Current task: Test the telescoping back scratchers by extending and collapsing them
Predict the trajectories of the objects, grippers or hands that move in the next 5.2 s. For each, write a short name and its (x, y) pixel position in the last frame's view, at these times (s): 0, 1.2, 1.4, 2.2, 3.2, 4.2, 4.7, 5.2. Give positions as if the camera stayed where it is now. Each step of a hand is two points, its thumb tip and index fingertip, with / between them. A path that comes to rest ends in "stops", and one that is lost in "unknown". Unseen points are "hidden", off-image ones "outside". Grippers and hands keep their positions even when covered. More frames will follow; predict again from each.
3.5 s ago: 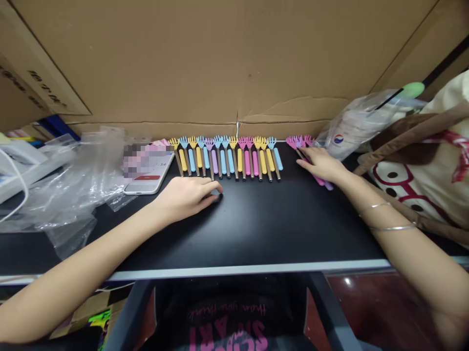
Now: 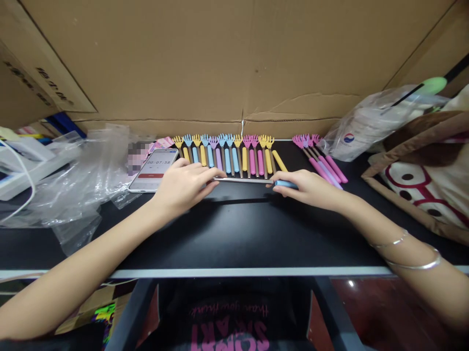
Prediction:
left hand: (216, 179)/(219, 177) (217, 177)/(221, 175) (214, 176)/(223, 171) (221, 179)/(224, 175) (212, 172)/(215, 168) (216, 178)/(216, 172) (213, 173)/(216, 168) (214, 177)/(217, 172)
right hand: (274, 189)/(271, 189) (273, 188)/(269, 184) (272, 187)/(269, 185) (272, 186)/(271, 184) (287, 177)/(287, 179) (286, 177)/(286, 183) (282, 177)/(281, 181) (281, 179)/(284, 188)

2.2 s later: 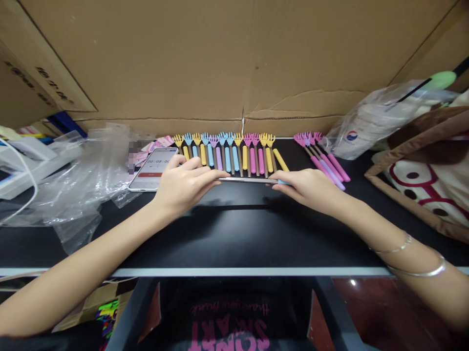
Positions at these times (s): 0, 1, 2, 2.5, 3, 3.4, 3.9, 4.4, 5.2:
left hand: (221, 178)/(224, 173) (212, 171)/(215, 167) (216, 177)/(216, 171) (213, 172)/(216, 167) (214, 176)/(217, 171) (217, 181)/(219, 175) (217, 178)/(218, 172) (217, 180)/(220, 176) (217, 181)/(220, 176)
right hand: (273, 185)/(272, 183) (288, 176)/(288, 177) (287, 175)/(287, 182) (283, 175)/(282, 179) (282, 177)/(285, 187) (284, 178)/(285, 182) (283, 176)/(286, 181) (280, 182)/(290, 191) (278, 183)/(289, 190)

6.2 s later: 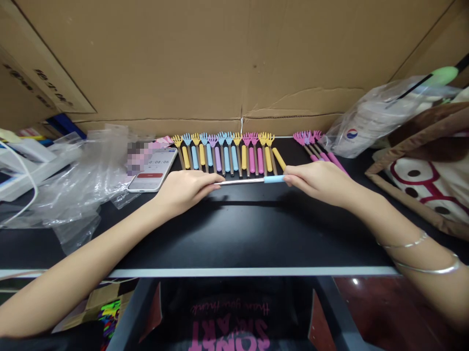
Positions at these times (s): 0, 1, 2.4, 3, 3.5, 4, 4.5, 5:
right hand: (284, 177)/(295, 186) (282, 179)/(294, 187) (280, 186)/(288, 198) (277, 187)/(287, 194) (279, 184)/(284, 181) (280, 182)/(279, 179) (278, 191)/(279, 202) (276, 190)/(278, 194)

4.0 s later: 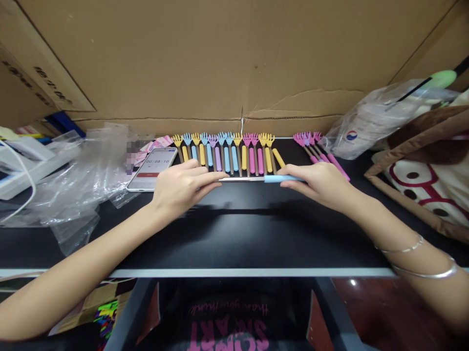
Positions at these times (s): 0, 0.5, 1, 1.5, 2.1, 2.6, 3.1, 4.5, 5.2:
light blue telescoping back scratcher: (251, 179) (251, 185) (250, 186) (249, 188) (246, 181) (247, 188) (247, 189) (252, 174) (252, 178)
left hand: (220, 181)/(223, 176) (222, 184)/(226, 176) (224, 187)/(222, 184) (222, 190)/(223, 198) (220, 181)/(219, 179) (223, 187)/(221, 180) (224, 188)/(218, 190) (212, 175)/(209, 176) (213, 177)/(211, 177)
right hand: (280, 183)/(279, 180) (278, 192)/(279, 203) (276, 191)/(278, 195) (277, 188)/(278, 181) (271, 186)/(270, 187) (269, 191)/(274, 203) (271, 190)/(272, 195) (294, 173)/(293, 171) (290, 173)/(288, 177)

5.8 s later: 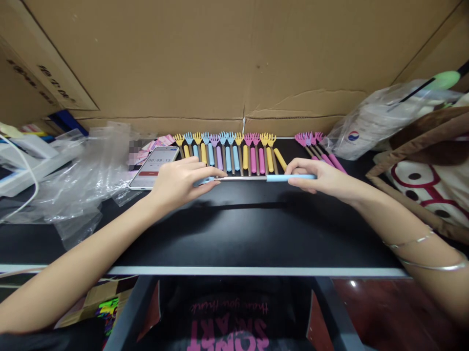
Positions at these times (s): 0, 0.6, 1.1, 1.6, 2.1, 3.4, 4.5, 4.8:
left hand: (217, 178)/(221, 175) (219, 179)/(219, 176) (218, 179)/(221, 174) (222, 183)/(221, 179) (224, 188)/(223, 186) (220, 180)/(221, 175) (223, 182)/(222, 179) (224, 184)/(224, 185)
right hand: (286, 181)/(288, 179) (287, 175)/(291, 181) (284, 177)/(286, 182) (283, 179)/(286, 178) (284, 177)/(287, 176) (285, 181)/(289, 189) (286, 181)/(287, 178) (285, 180)/(286, 177)

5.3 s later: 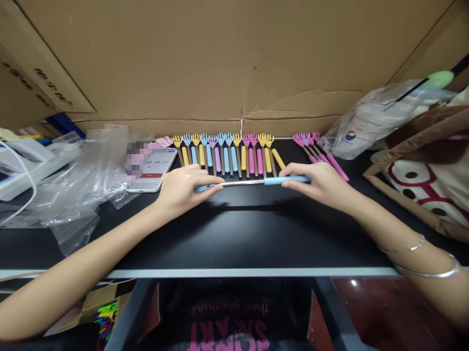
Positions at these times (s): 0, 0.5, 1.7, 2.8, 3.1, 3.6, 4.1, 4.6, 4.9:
right hand: (280, 183)/(281, 182) (281, 189)/(286, 200) (277, 189)/(282, 186) (280, 189)/(283, 193) (291, 169)/(293, 174) (288, 170)/(285, 176) (286, 176)/(287, 183) (282, 179)/(287, 188) (282, 178)/(284, 185)

